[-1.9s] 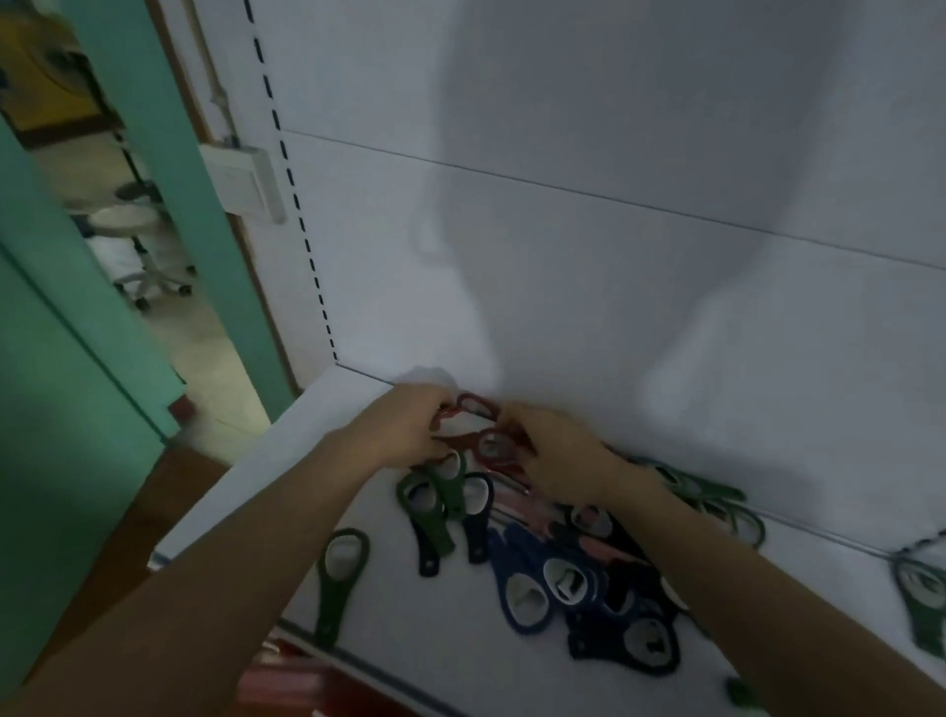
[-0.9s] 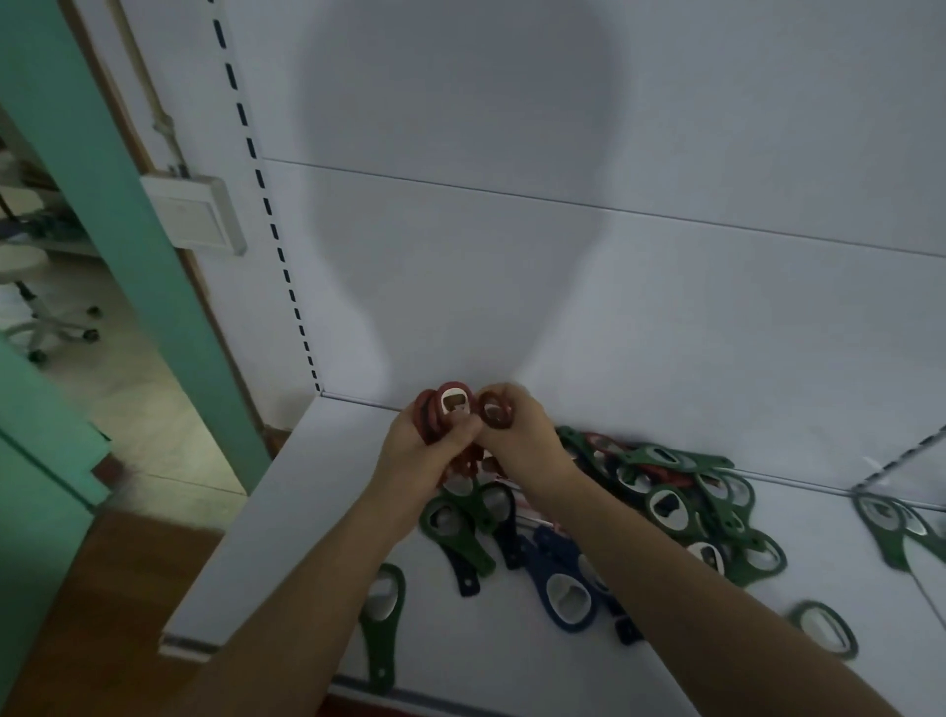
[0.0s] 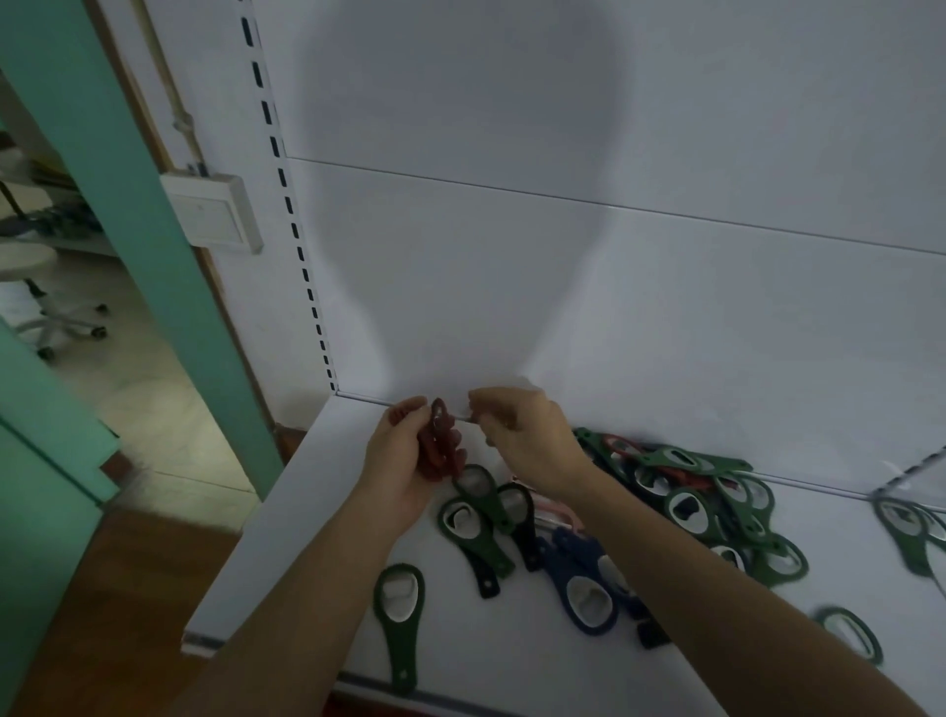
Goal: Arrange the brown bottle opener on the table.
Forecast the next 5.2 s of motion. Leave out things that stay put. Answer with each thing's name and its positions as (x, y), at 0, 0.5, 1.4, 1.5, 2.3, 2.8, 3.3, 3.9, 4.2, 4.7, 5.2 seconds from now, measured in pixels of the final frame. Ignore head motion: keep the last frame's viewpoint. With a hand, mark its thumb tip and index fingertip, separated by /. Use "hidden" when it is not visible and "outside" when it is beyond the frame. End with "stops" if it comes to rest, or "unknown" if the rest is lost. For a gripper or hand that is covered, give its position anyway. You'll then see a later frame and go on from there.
stack of brown bottle openers: (438, 441) (430, 441) (558, 419) (579, 417) (630, 444) (674, 455) (668, 506) (664, 495) (644, 469) (527, 425) (504, 418)
brown bottle opener: hidden hidden hidden hidden hidden hidden (733, 493) (769, 454) hidden hidden hidden
pink peeler with grey grip: (613, 498) (613, 498) (613, 498) (613, 498) (613, 498) (613, 498) (613, 498) (613, 498) (613, 498) (613, 498) (554, 500)
left hand: (434, 412)/(433, 406) (443, 417)/(441, 396) (590, 424)/(585, 394) (606, 428)/(608, 398) (677, 413)/(644, 421) (708, 430)/(684, 409) (691, 499)/(691, 463) (685, 459)/(674, 441) (667, 438)/(647, 408) (550, 405)/(551, 381) (527, 401)/(531, 372)
right hand: (495, 415)/(477, 395) (502, 436)/(511, 434) (644, 465)/(641, 440) (667, 486)/(656, 453) (719, 443)/(699, 441) (745, 485)/(709, 470) (772, 497)/(757, 482) (796, 456)/(798, 449) (713, 507)/(699, 483) (595, 493)/(596, 487) (560, 528)/(580, 518)

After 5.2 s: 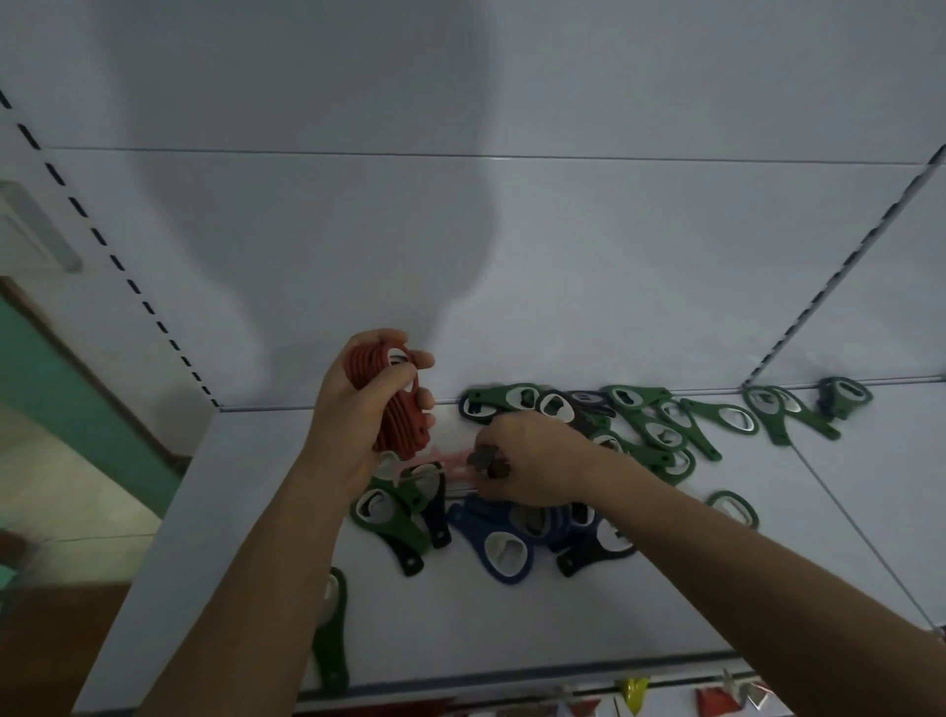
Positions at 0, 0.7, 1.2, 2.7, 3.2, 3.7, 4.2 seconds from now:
stack of brown bottle openers: (392, 396) (410, 378) (656, 388) outside outside outside outside
pink peeler with grey grip: (458, 464) (548, 363) (790, 364) outside outside outside outside
pink peeler with grey grip: (455, 478) (542, 367) (766, 365) outside outside outside outside
left hand: (412, 374)/(410, 343) (433, 356)/(426, 324) (703, 376)/(689, 348) outside outside outside outside
right hand: (475, 489)/(492, 474) (532, 358)/(528, 357) (740, 375)/(733, 335) outside outside outside outside

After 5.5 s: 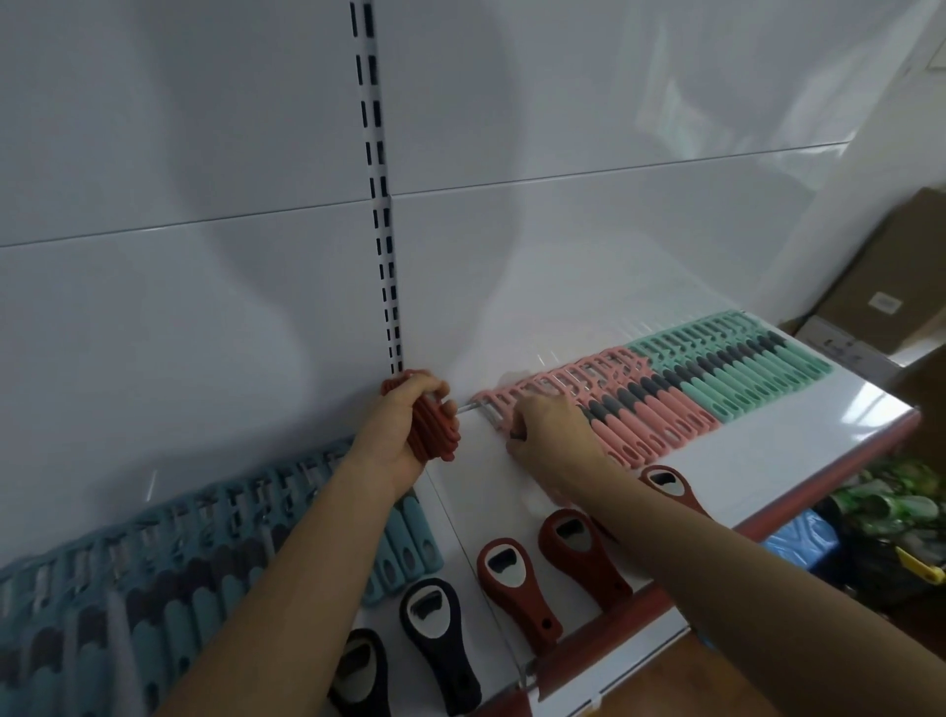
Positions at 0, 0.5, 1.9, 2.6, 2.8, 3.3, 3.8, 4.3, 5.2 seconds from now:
stack of brown bottle openers: (427, 417) (531, 396) (729, 461) (718, 475) stops
pink peeler with grey grip: (514, 426) (552, 467) hidden hidden hidden hidden hidden hidden hidden
left hand: (446, 380)/(441, 379) (530, 335)/(553, 351) (680, 403)/(674, 411) (623, 440)/(612, 424) (624, 442)/(617, 435) (620, 452)/(606, 446) (622, 453)/(604, 447) (636, 461)/(610, 456) (616, 460)/(601, 449)
right hand: (519, 434)/(520, 435) (516, 431)/(550, 384) (713, 471)/(698, 439) (702, 484)/(693, 427) (705, 485)/(696, 441) (720, 499)/(716, 442) (724, 503)/(720, 448) (725, 506)/(728, 450) (717, 512)/(728, 454)

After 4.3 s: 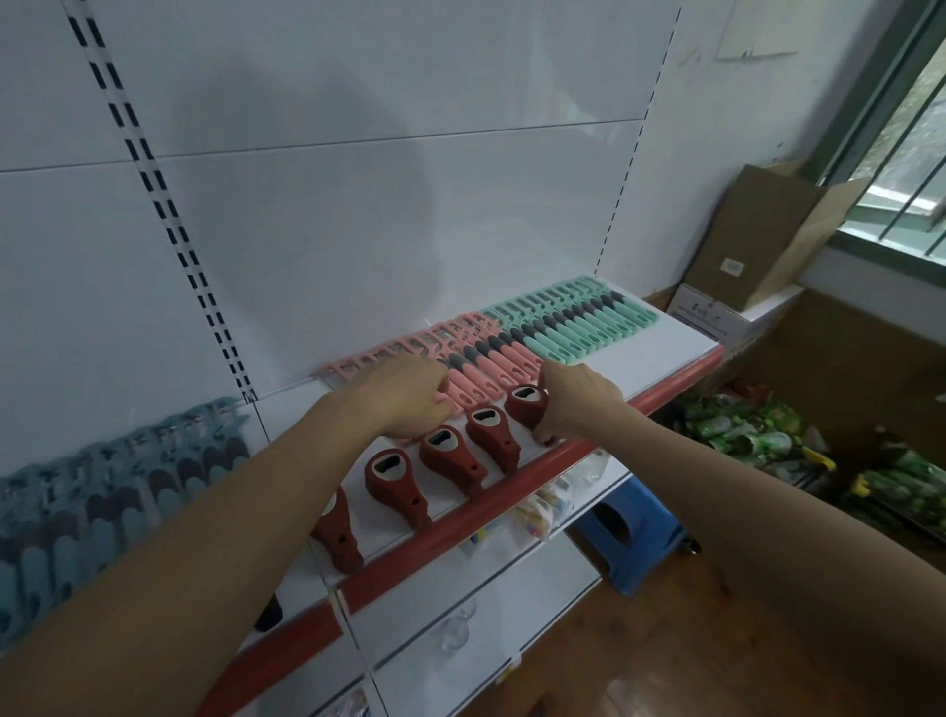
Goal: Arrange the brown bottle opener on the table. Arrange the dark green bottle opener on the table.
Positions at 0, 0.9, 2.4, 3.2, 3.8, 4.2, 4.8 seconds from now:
left hand: (446, 398)/(431, 398) (423, 397)/(417, 391) unknown

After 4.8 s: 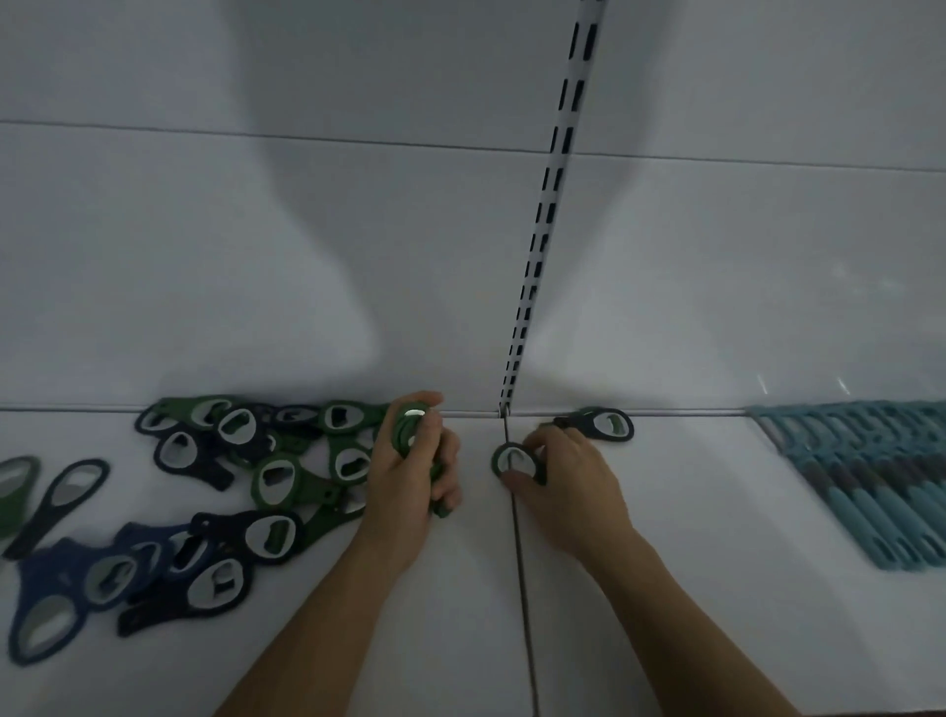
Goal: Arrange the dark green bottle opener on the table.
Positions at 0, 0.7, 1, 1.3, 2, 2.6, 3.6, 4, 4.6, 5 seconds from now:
stack of dark green bottle openers: (420, 448) (490, 455) (485, 459) (484, 474) (271, 457) (248, 449) (219, 444) (228, 466) (418, 497) (615, 534)
black bottle opener: (599, 424) (565, 430) (569, 443) (527, 444) (509, 472) stops
left hand: (440, 414)/(446, 404) (522, 433)/(519, 410) (522, 442)/(516, 412) (488, 412)/(519, 436) (291, 402)/(283, 395) (254, 414)/(277, 382) (241, 433)/(280, 374) (258, 409)/(304, 413) (452, 537)/(420, 375) (613, 572)/(586, 396)
right hand: (504, 466)/(524, 447) (579, 436)/(560, 415) (574, 450)/(570, 435) (543, 408)/(531, 397) (412, 442)/(393, 445) (406, 435)/(413, 399) (349, 448)/(368, 433) (305, 430)/(277, 427) (371, 508)/(403, 430) (607, 489)/(606, 480)

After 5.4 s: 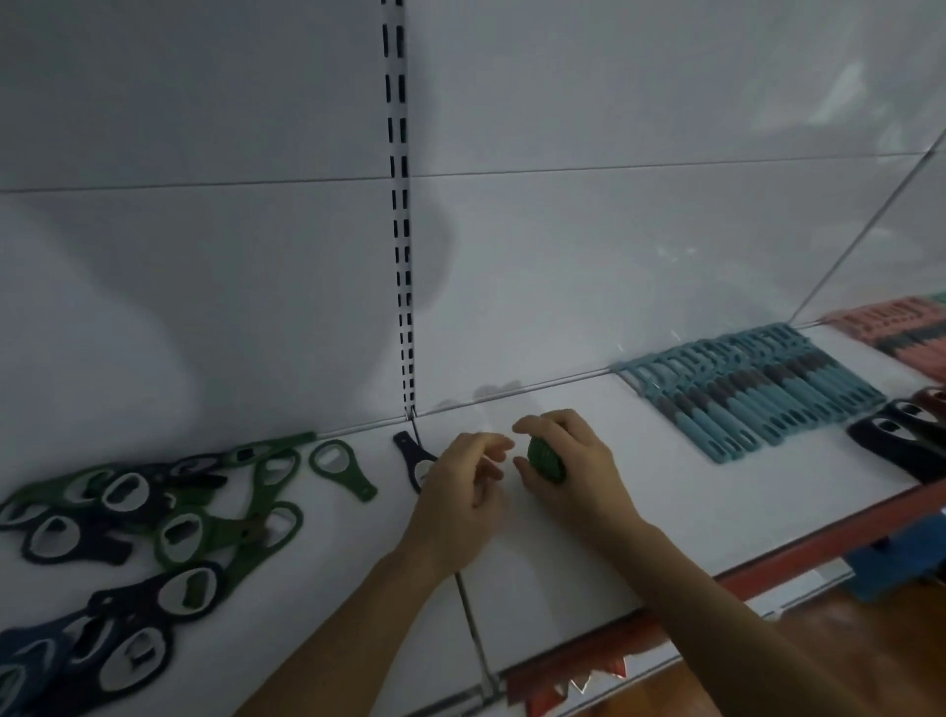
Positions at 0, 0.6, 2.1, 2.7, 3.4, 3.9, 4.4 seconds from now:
stack of dark green bottle openers: (545, 458) (560, 457) (748, 499) (833, 457) (848, 446) (841, 460) (840, 457)
left hand: (486, 483)/(514, 445) (485, 481)/(512, 457) (785, 579)/(780, 407) (869, 524)/(826, 380) (792, 486)/(807, 465) (790, 508)/(809, 499) (796, 511)/(820, 499)
right hand: (520, 463)/(517, 431) (557, 479)/(552, 450) (727, 481)/(722, 426) (812, 443)/(829, 379) (828, 455)/(812, 417) (832, 471)/(812, 434) (827, 474)/(807, 431)

